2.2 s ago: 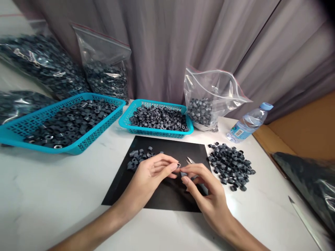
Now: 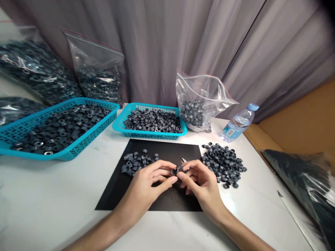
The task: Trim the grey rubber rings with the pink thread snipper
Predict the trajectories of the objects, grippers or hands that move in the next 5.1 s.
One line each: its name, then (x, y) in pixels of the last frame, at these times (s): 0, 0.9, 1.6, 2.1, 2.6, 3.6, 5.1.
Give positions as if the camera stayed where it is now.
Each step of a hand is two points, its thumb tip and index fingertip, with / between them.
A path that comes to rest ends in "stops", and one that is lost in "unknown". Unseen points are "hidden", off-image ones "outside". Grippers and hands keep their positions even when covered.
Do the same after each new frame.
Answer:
small bunch of grey rubber rings: (178, 171) (176, 171) (177, 169) (176, 170) (171, 170) (161, 166) (169, 172)
left hand: (178, 176)/(177, 170) (178, 176)/(177, 169) (177, 175)/(178, 165) (177, 176)/(180, 166) (177, 174)/(179, 168) (170, 169)/(170, 165) (174, 175)/(171, 168)
right hand: (180, 175)/(183, 171) (182, 173)/(183, 170) (182, 174)/(178, 167) (181, 173)/(179, 166) (178, 177)/(176, 173) (184, 169)/(183, 165) (182, 174)/(179, 174)

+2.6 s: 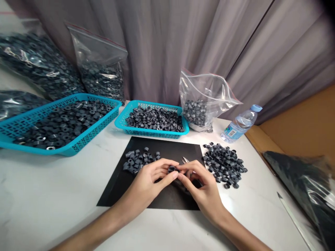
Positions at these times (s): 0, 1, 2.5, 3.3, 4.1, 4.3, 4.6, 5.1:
small bunch of grey rubber rings: (173, 169) (163, 164) (172, 170) (174, 171) (176, 175) stops
left hand: (179, 173)/(181, 167) (173, 167)/(172, 164) (177, 174)/(173, 167) (174, 164)/(175, 166) (173, 166)/(176, 166) (173, 167)/(175, 166) (174, 166)/(178, 166) (176, 168)/(180, 167)
right hand: (181, 175)/(178, 171) (186, 168)/(185, 164) (184, 173)/(180, 173) (182, 176)/(177, 168) (176, 183)/(176, 167) (177, 182)/(176, 168) (178, 181)/(178, 170) (177, 181)/(176, 171)

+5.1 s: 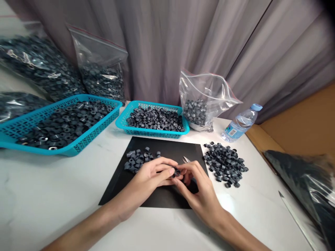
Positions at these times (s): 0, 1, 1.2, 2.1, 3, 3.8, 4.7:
small bunch of grey rubber rings: (177, 173) (175, 171) (175, 170) (178, 169) (183, 166) (178, 171) hidden
left hand: (177, 166)/(180, 165) (178, 172)/(178, 166) (177, 171)/(176, 165) (181, 180)/(181, 163) (182, 175)/(183, 162) (170, 162)/(180, 160) (168, 155)/(171, 153)
right hand: (178, 180)/(176, 169) (179, 179)/(177, 171) (180, 177)/(177, 170) (183, 174)/(180, 169) (190, 172)/(187, 166) (182, 178)/(178, 175) (205, 117)/(200, 114)

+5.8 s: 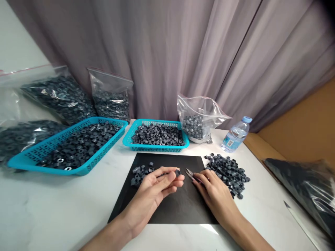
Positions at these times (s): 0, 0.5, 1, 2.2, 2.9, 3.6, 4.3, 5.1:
pink thread snipper: (197, 179) (201, 184) (203, 188) (201, 186) (201, 186) (205, 178) (190, 178) (189, 181)
grey rubber ring: (177, 173) (180, 176) (184, 179) (186, 182) (187, 183) (184, 182) (177, 155) hidden
left hand: (175, 171)/(178, 170) (178, 175)/(180, 173) (184, 178)/(185, 178) (187, 183)/(187, 180) (187, 184)/(187, 181) (183, 179)/(182, 178) (180, 155)/(178, 154) (184, 115)/(185, 118)
right hand: (197, 181)/(194, 177) (204, 183)/(198, 184) (206, 191)/(197, 179) (205, 192)/(197, 176) (205, 192)/(198, 178) (208, 183)/(200, 171) (194, 181)/(187, 176) (189, 184)/(183, 178)

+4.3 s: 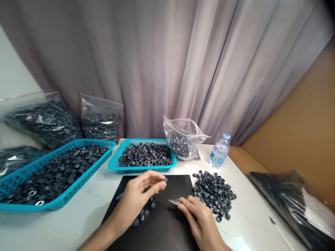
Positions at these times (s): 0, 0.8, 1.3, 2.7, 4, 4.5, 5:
pink thread snipper: (180, 204) (179, 208) (180, 213) (187, 213) (184, 208) stops
left hand: (168, 180)/(167, 178) (171, 140)/(172, 141) (160, 193)/(156, 199) (170, 202)/(176, 198) (158, 198)/(160, 194) (160, 201)/(165, 194) (161, 204)/(166, 198)
right hand: (184, 207)/(177, 202) (179, 211)/(174, 204) (179, 215)/(176, 209) (185, 214)/(182, 205) (189, 212)/(180, 194) (187, 210)/(181, 206) (187, 210)/(180, 206)

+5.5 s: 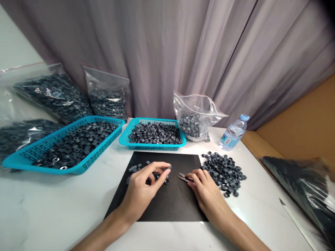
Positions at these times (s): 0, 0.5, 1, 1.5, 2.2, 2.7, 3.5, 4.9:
left hand: (170, 173)/(171, 167) (168, 163)/(165, 166) (171, 167)/(166, 167) (174, 174)/(169, 172) (179, 188)/(181, 182) (163, 174)/(166, 172) (165, 175)/(166, 170) (168, 178)/(169, 175)
right hand: (191, 182)/(185, 177) (190, 182)/(185, 177) (191, 182)/(185, 177) (191, 183)/(185, 178) (180, 186)/(176, 184) (201, 134)/(199, 134) (168, 185)/(168, 179) (176, 178)/(175, 175)

